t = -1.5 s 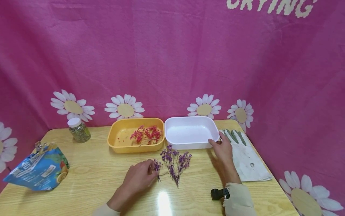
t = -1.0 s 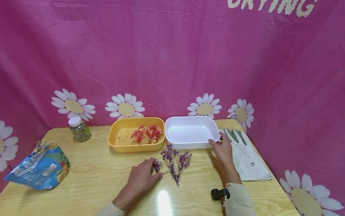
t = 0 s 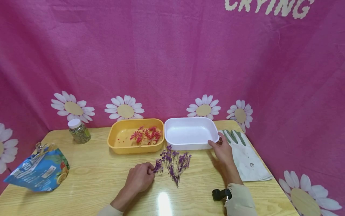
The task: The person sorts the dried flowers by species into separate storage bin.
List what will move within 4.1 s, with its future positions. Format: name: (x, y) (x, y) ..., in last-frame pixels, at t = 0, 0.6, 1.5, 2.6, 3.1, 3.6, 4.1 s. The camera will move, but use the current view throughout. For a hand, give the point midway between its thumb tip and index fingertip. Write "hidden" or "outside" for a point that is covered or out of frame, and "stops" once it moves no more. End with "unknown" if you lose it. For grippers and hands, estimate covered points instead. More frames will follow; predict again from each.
small purple dried flower sprig: (158, 167) (158, 160) (168, 147) (175, 131) (178, 138) stops
left hand: (156, 169) (158, 165) (169, 149) (175, 130) (178, 130) (174, 139) (173, 149)

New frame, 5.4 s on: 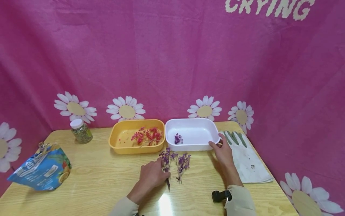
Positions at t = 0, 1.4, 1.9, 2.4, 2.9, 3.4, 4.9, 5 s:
long purple dried flower sprig: (167, 163) (165, 151) (170, 143) (173, 136) (177, 128) (178, 124) (181, 132) (181, 132)
left hand: (169, 167) (167, 161) (172, 153) (176, 144) (180, 136) (181, 129) (179, 146) (179, 147)

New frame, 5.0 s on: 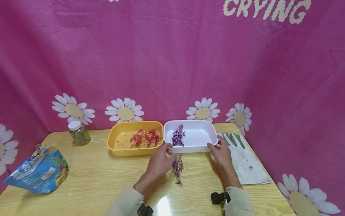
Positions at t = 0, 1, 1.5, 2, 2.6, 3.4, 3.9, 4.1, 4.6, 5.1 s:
bushy purple dried flower sprig: (178, 167) (178, 167) (176, 167) (175, 165) (178, 168) (177, 157) (179, 143) (179, 142) (178, 138) (179, 132)
left hand: (177, 149) (179, 168) (176, 168) (173, 168) (172, 171) (173, 167) (174, 155) (174, 153) (175, 145) (177, 137)

